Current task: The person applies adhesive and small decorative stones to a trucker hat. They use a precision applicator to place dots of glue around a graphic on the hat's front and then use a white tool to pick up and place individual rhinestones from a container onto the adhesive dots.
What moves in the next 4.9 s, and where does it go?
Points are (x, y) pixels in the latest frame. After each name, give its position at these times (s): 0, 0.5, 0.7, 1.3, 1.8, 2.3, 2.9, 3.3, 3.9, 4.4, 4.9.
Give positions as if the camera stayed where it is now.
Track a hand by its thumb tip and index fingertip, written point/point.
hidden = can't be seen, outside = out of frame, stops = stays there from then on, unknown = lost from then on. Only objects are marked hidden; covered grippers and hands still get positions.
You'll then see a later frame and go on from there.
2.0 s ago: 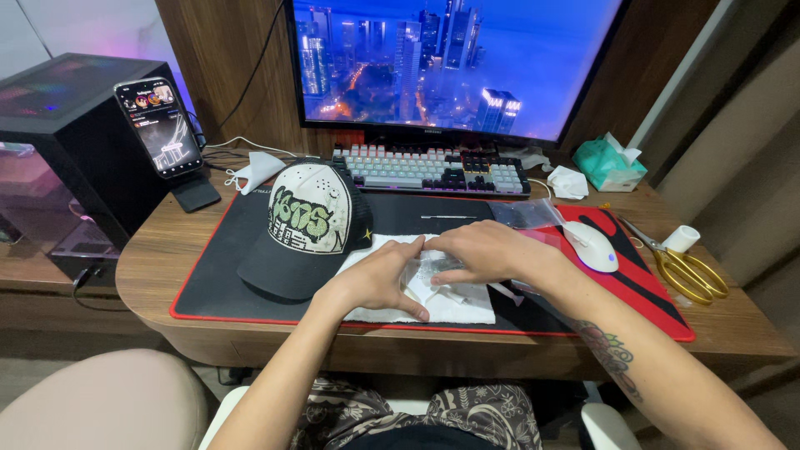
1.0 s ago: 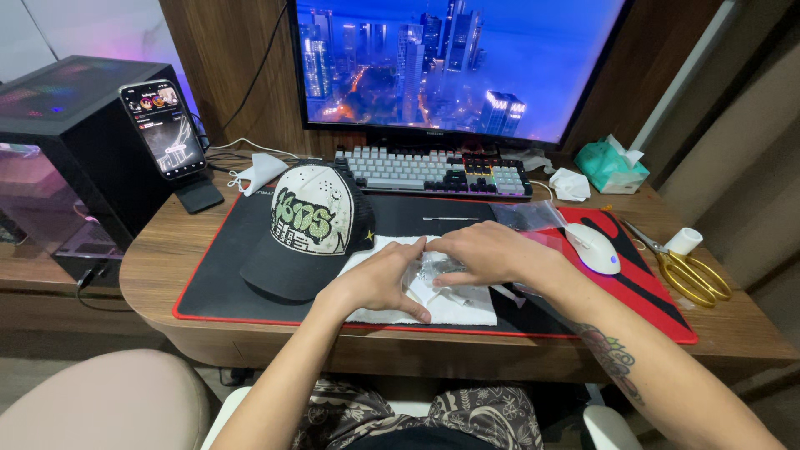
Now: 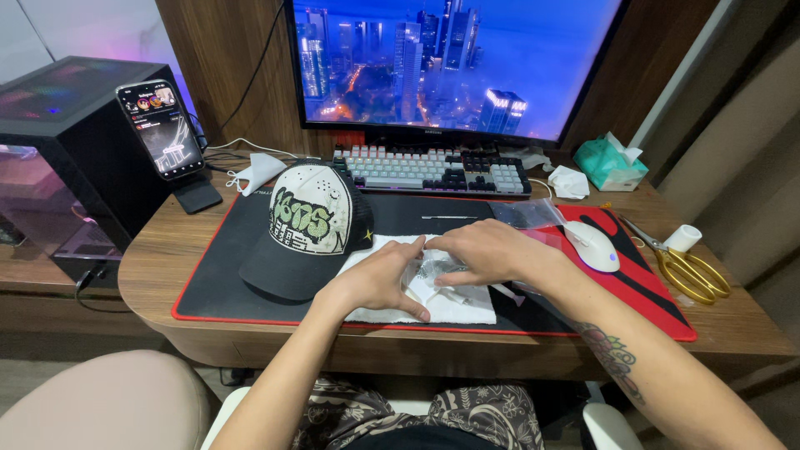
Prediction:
small clear labeled bag of rhinestones: (436, 264) (442, 261) (447, 258) (469, 243) (460, 222) (444, 224) (446, 233) (439, 238) (443, 225) (420, 209) (415, 206)
left hand: (426, 327)/(418, 241) (426, 328)/(419, 241) (427, 328)/(419, 240) (440, 315)/(424, 225) (462, 247)/(449, 200) (434, 220)/(447, 199) (444, 208)/(449, 210) (445, 212)/(449, 216) (446, 190)/(452, 193) (425, 206)/(389, 171) (434, 322)/(427, 251)
right hand: (432, 282)/(433, 252) (439, 280)/(438, 249) (443, 276)/(438, 245) (469, 231)/(448, 208) (462, 213)/(449, 191) (462, 208)/(454, 199) (466, 210)/(462, 211) (456, 219)/(452, 219) (457, 197)/(455, 200) (430, 179)/(428, 185) (426, 182)/(429, 182)

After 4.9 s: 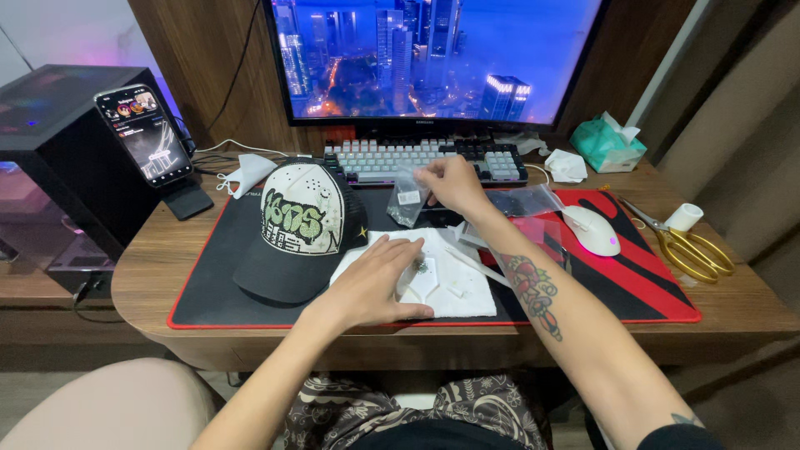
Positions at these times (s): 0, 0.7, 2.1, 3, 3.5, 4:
small white rhinestone tray: (422, 271) (418, 260) (421, 263) (418, 264) (436, 286) (431, 279)
left hand: (432, 315)/(422, 243) (441, 304)/(409, 220) (444, 298)/(409, 228) (434, 295)/(405, 228) (462, 324)/(430, 248) (455, 312)/(423, 246)
right hand: (419, 173)/(422, 172) (486, 217)/(488, 212) (482, 230)/(485, 226) (479, 233)/(484, 228) stops

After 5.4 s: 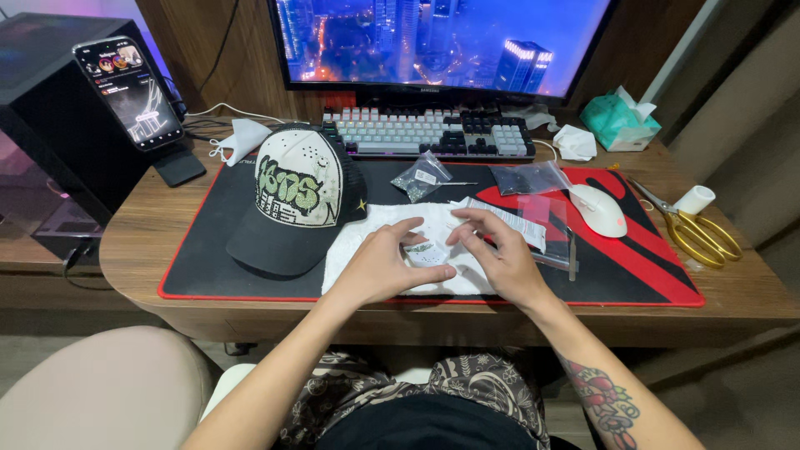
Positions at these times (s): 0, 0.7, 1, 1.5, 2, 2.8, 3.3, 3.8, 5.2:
left hand: (451, 278)/(417, 226) (456, 274)/(416, 227) (454, 273)/(415, 219) (440, 285)/(416, 217) (440, 278)/(411, 214) (446, 282)/(417, 217) (450, 278)/(417, 215) (438, 281)/(409, 219) (226, 271)/(215, 241)
right hand: (460, 233)/(451, 213) (464, 223)/(453, 213) (461, 224)/(451, 216) (479, 213)/(473, 210) (481, 216)/(476, 209) (486, 211)/(482, 206) (486, 212)/(481, 207) (486, 212)/(483, 208) (509, 202)/(509, 199)

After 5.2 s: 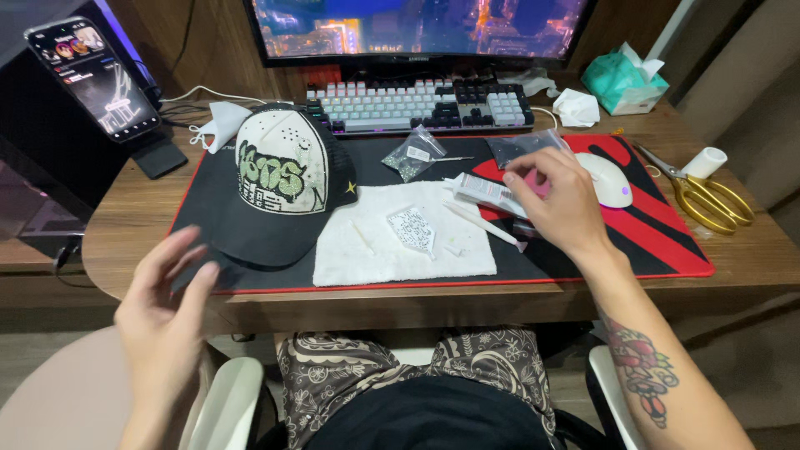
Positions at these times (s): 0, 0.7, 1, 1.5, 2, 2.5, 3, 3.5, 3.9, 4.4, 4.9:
black and white trucker hat: (278, 183) (283, 178) (287, 161) (352, 140) (368, 126) (356, 109) (380, 125) (429, 156) (446, 166) (454, 171) (465, 172)
B-7000 glue tube: (494, 196) (494, 196) (494, 196) (494, 196) (494, 196) (484, 195) (662, 78) outside outside outside outside
left hand: (209, 267)/(195, 236) (229, 192)/(245, 188) (232, 162)/(251, 153) (296, 239)/(305, 184) (316, 248)/(312, 178) (306, 220)/(288, 172) (313, 232)/(315, 177) (343, 257)/(344, 219) (353, 270)/(340, 251) (360, 277)/(350, 258) (367, 286)/(361, 261)
right hand: (506, 176)/(507, 173) (477, 207)/(475, 177) (479, 205)/(475, 178) (481, 201)/(484, 182) (481, 206)/(488, 197) (482, 207)/(482, 171) (637, 126)/(663, 41) (783, 214)/(728, 135) (752, 279)/(682, 190) (690, 264)/(686, 201) (691, 256)/(694, 204)

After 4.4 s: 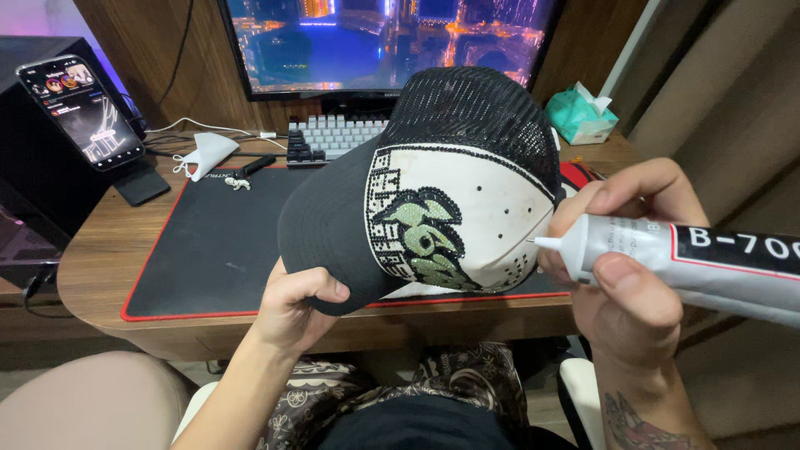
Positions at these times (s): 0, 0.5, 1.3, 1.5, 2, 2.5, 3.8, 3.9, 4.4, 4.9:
black and white trucker hat: (425, 194) (434, 194) (437, 201) (436, 202) (433, 197) (440, 203) stops
B-7000 glue tube: (694, 259) (697, 265) (703, 267) (703, 264) (715, 239) (709, 250) (690, 249) stops
left hand: (339, 294)/(329, 275) (344, 301)/(339, 278) (349, 302)/(344, 277) (346, 300)/(339, 277) (346, 292)/(350, 258) (353, 300)/(352, 270) (353, 301)/(353, 271) (353, 300)/(354, 271) (353, 301)/(351, 276) (354, 301)/(359, 268)
right hand: (606, 262)/(606, 212) (608, 256)/(614, 215) (679, 272)/(615, 221) (638, 269)/(619, 217) (673, 233)/(630, 193) (645, 246)/(619, 210) (601, 242)/(602, 215) stops

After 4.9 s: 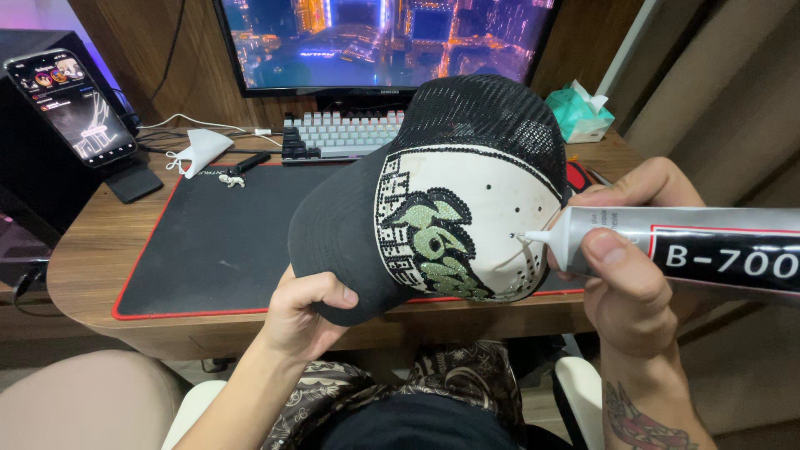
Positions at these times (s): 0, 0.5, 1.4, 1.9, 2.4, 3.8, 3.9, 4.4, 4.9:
B-7000 glue tube: (685, 247) (685, 250) (687, 261) (687, 263) (687, 261) (688, 254) (690, 255) (692, 252) (710, 243)
right hand: (596, 242)/(599, 216) (597, 247)/(597, 218) (601, 262)/(601, 223) (599, 262)/(599, 226) (601, 263)/(598, 223) (603, 249)/(600, 213) (605, 250)/(600, 213) (606, 247)/(602, 214) (634, 227)/(621, 203)

